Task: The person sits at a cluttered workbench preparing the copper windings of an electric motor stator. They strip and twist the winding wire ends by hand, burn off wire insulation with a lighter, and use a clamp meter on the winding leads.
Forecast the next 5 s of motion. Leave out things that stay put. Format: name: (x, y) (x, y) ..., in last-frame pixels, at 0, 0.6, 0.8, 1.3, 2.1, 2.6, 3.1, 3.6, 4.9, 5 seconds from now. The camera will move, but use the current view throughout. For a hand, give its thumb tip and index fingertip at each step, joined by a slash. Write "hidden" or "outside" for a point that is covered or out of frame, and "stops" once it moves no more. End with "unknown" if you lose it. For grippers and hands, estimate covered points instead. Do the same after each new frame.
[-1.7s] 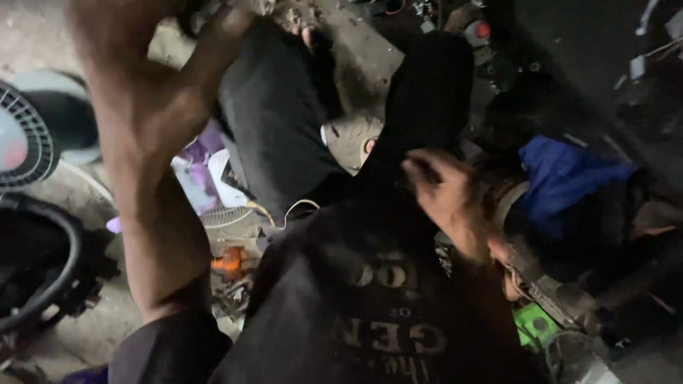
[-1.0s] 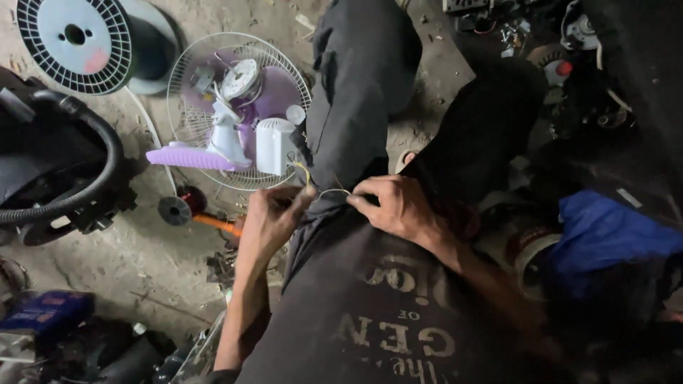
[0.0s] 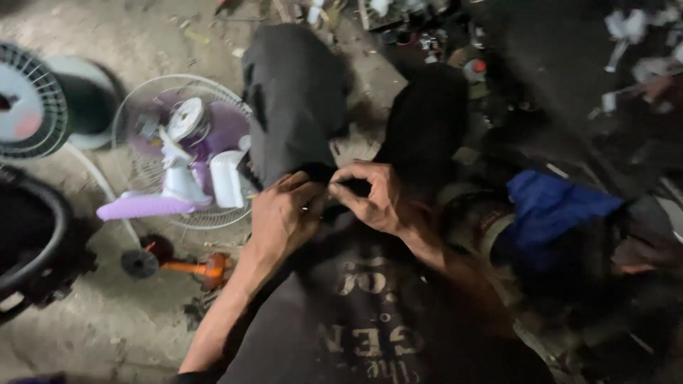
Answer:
thin bare copper wire: (326, 192) (417, 105) (431, 77) outside outside outside outside outside stops
short yellow wire scrap: (280, 184) (336, 160) hidden hidden hidden hidden hidden hidden hidden hidden
left hand: (322, 198)/(319, 200) (435, 29)/outside outside outside outside outside outside outside outside outside
right hand: (331, 188)/(333, 184) (440, 118)/(441, 115) (457, 97)/(459, 91) (482, 23)/(483, 6) outside outside outside outside outside outside

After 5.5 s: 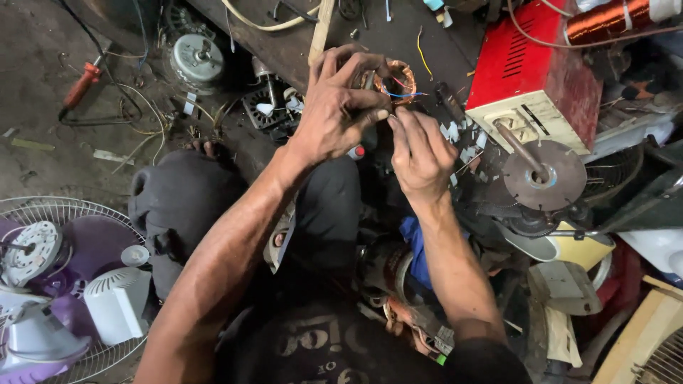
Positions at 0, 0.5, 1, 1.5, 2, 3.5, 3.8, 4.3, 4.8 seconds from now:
left hand: (388, 123)/(385, 115) (383, 122)/(383, 113) (381, 122)/(383, 112) (380, 124)/(382, 112) (383, 122)/(387, 110) (363, 127)/(366, 120) (363, 133)/(373, 124) (369, 137)/(386, 122) (375, 130)/(374, 126)
right hand: (397, 119)/(401, 109) (394, 123)/(401, 114) (394, 119)/(402, 112) (393, 124)/(401, 114) (397, 120)/(405, 114) (398, 119)/(395, 119) (398, 130)/(410, 121) (349, 304)/(345, 286) (350, 245)/(363, 242)

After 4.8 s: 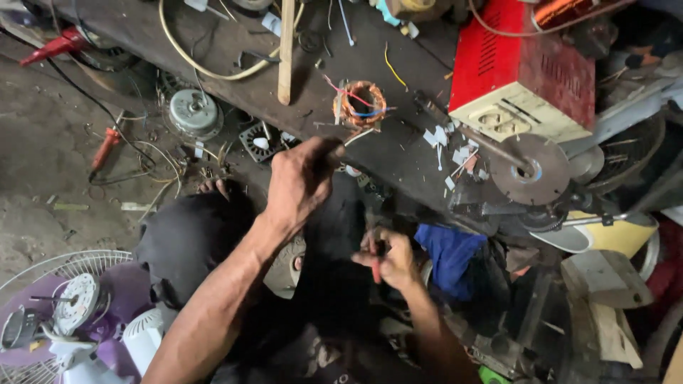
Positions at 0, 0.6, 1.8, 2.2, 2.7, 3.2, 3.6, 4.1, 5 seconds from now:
red-handled scissors: (376, 261) (361, 180) (378, 186) (408, 254) (401, 287) (378, 285) (397, 287) (387, 295) (410, 274)
thin bare copper wire: (350, 139) (341, 139) (342, 140) (363, 195) (375, 253) (376, 255) hidden hidden hidden
short yellow wire scrap: hidden hidden hidden hidden hidden hidden hidden (380, 298) (346, 299)
left hand: (339, 154)/(338, 151) (329, 153)/(336, 147) (331, 157)/(335, 159) (354, 204)/(355, 209) (370, 258)/(370, 263) (376, 268)/(370, 274) (385, 279)/(380, 288) (382, 271)/(382, 283) (341, 276)/(344, 281)
right hand: (357, 260)/(369, 255) (374, 184)/(350, 213) (385, 184)/(360, 207) (374, 259)/(390, 251) (368, 274)/(380, 264) (355, 282)/(363, 266) (370, 287)/(380, 279) (363, 299)/(357, 282) (405, 271)/(400, 274)

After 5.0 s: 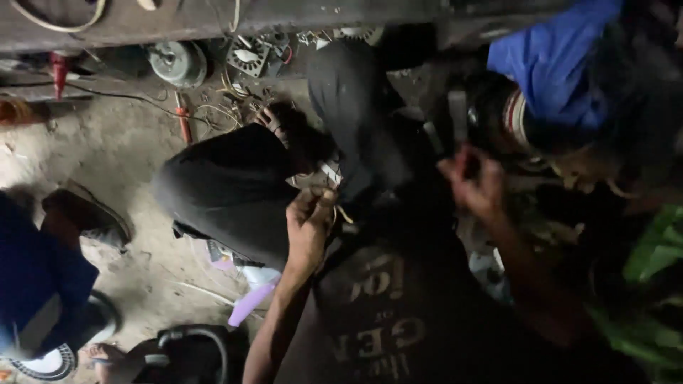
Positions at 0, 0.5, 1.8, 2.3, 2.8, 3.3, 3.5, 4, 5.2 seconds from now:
red-handled scissors: (461, 155) (380, 200) (360, 177) (360, 177) (360, 177) hidden hidden hidden hidden
yellow lead wire: hidden hidden hidden (263, 94) (247, 61) (298, 43) (303, 36) (303, 26) (309, 33)
short yellow wire scrap: (344, 214) (310, 203) hidden hidden hidden hidden hidden hidden hidden
left hand: (329, 192)/(335, 197) (300, 189)/(305, 186) (287, 76)/(290, 30) (226, 97)/(231, 88) (209, 41)/(213, 31) (245, 31)/(244, 23) (248, 24)/(247, 18) (257, 9)/(252, 0) (250, 8)/outside
right hand: (473, 149)/(469, 154) (382, 175)/(381, 162) (327, 66)/(319, 48) outside (250, 6)/outside outside outside (294, 5)/(289, 2) outside/(289, 4)

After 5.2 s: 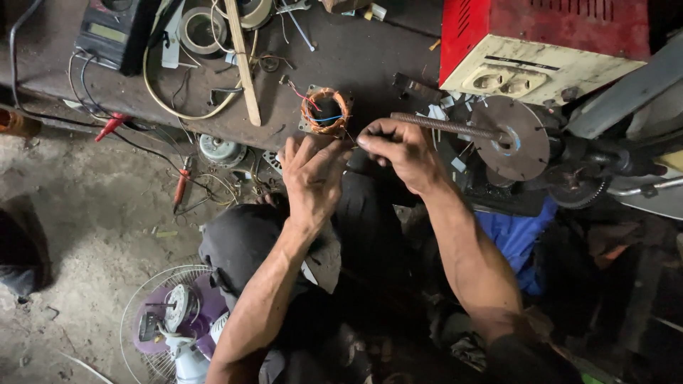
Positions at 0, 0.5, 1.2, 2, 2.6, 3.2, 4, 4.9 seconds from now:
right hand: (363, 140)/(361, 141) (363, 143)/(355, 137) (356, 154)/(357, 136) (362, 144)/(354, 138) (358, 149)/(361, 146) stops

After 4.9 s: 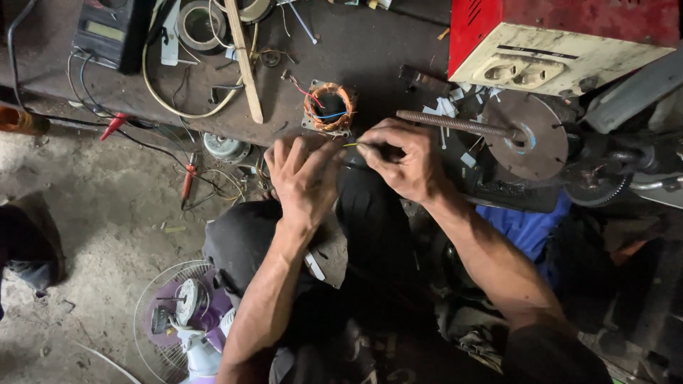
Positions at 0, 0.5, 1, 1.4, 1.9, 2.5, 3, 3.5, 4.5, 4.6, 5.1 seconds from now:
thin silver solder wire: hidden hidden hidden hidden hidden hidden hidden hidden (360, 240) (364, 226) (365, 198)
left hand: (344, 149)/(345, 145) (335, 153)/(347, 149) (289, 141)/(283, 135) (263, 136)/(257, 131) (302, 207)/(297, 202) (220, 276)/(208, 262) unknown
right hand: (361, 145)/(359, 145) (369, 144)/(369, 129) (404, 169)/(407, 158) (407, 166)/(413, 157) (434, 163)/(447, 173) (427, 162)/(433, 147) (430, 166)/(439, 155) (434, 176)/(444, 161) (366, 235)/(368, 237) (372, 223)/(374, 224) (382, 178)/(378, 178)

